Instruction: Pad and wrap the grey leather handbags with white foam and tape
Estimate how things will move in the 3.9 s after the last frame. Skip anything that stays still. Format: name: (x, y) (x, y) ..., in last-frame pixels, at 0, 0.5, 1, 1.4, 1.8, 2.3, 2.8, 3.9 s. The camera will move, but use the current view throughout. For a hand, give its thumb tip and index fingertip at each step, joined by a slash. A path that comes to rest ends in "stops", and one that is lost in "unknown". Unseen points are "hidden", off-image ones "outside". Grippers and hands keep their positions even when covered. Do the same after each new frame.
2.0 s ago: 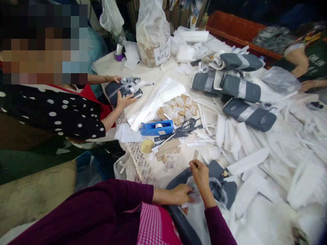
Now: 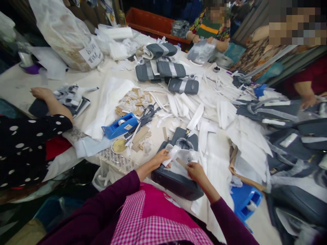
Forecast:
narrow cardboard strip: (182, 163) (175, 161) hidden hidden hidden hidden hidden hidden
right hand: (186, 169)/(187, 171) (174, 160)/(176, 161) (174, 159)/(176, 159) (173, 159)/(176, 161) (181, 166)/(179, 161) (172, 154)/(171, 158) (172, 152)/(168, 151) (179, 158)/(170, 159)

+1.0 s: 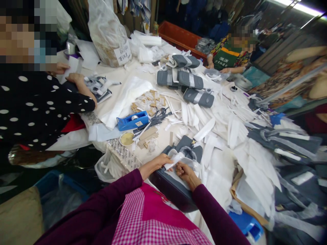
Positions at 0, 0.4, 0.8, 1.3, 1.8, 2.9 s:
right hand: (176, 164)/(178, 165) (175, 164)/(178, 166) (182, 172)/(181, 167) (176, 159)/(174, 162) (175, 157)/(173, 155) (182, 164)/(173, 163)

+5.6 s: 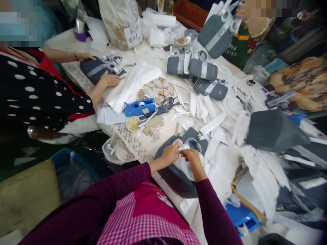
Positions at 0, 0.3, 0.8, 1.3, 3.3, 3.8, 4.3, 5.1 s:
grey leather handbag: (180, 165) (181, 164) (181, 163) (183, 159) (193, 160) (180, 155) (178, 163) (179, 157)
right hand: (181, 151)/(182, 154) (181, 157)/(182, 156) (178, 152)/(180, 151) (179, 149)/(179, 148) (206, 179)/(199, 175) (172, 196)/(168, 185) (225, 188)/(227, 181) unknown

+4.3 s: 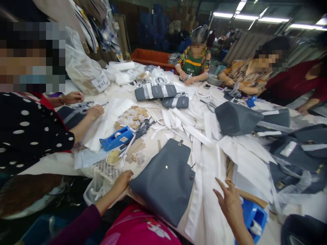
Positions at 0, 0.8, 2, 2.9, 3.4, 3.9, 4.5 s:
grey leather handbag: (165, 180) (163, 174) (162, 174) (168, 163) (164, 167) (159, 166) (160, 167)
left hand: (133, 176)/(134, 178) (146, 168)/(145, 166) (159, 159)/(156, 149) (187, 151)/(183, 153) (186, 156)/(182, 158) (174, 151)/(175, 149) (160, 152)/(159, 146)

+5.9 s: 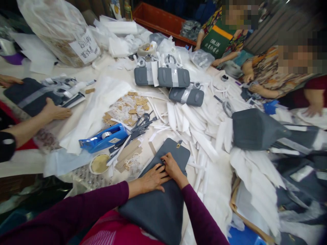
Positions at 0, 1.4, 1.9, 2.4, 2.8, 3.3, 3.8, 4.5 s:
square white foam sheet: (258, 194) (258, 194) (264, 190) (271, 186) (277, 187) stops
translucent tissue sheet: hidden hidden (296, 227) (296, 227) (276, 213) (277, 216) (282, 220) (273, 215)
left hand: (165, 194)/(173, 179) (165, 187)/(175, 177) stops
right hand: (165, 162)/(159, 160) (280, 215)/(253, 206) unknown

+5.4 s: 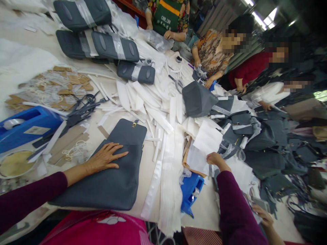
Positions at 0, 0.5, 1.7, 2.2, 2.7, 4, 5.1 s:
translucent tissue sheet: (198, 158) (200, 154) (103, 158) (101, 156) (102, 155) (113, 161) (118, 163)
thin white foam strip: hidden hidden (148, 142) (148, 142) (148, 142) (148, 142) (121, 131)
left hand: (119, 167)/(127, 154) (118, 166)/(127, 154) (109, 148)/(103, 150) (93, 146)/(92, 147) (94, 148)/(92, 146) (120, 151)/(122, 144) (117, 159)/(118, 147)
right hand: (205, 156)/(208, 156) (212, 157)/(209, 156) (122, 170)/(109, 164) (118, 158)/(126, 164) (111, 160)/(110, 148) (127, 148)/(131, 149) (137, 136)/(134, 136)

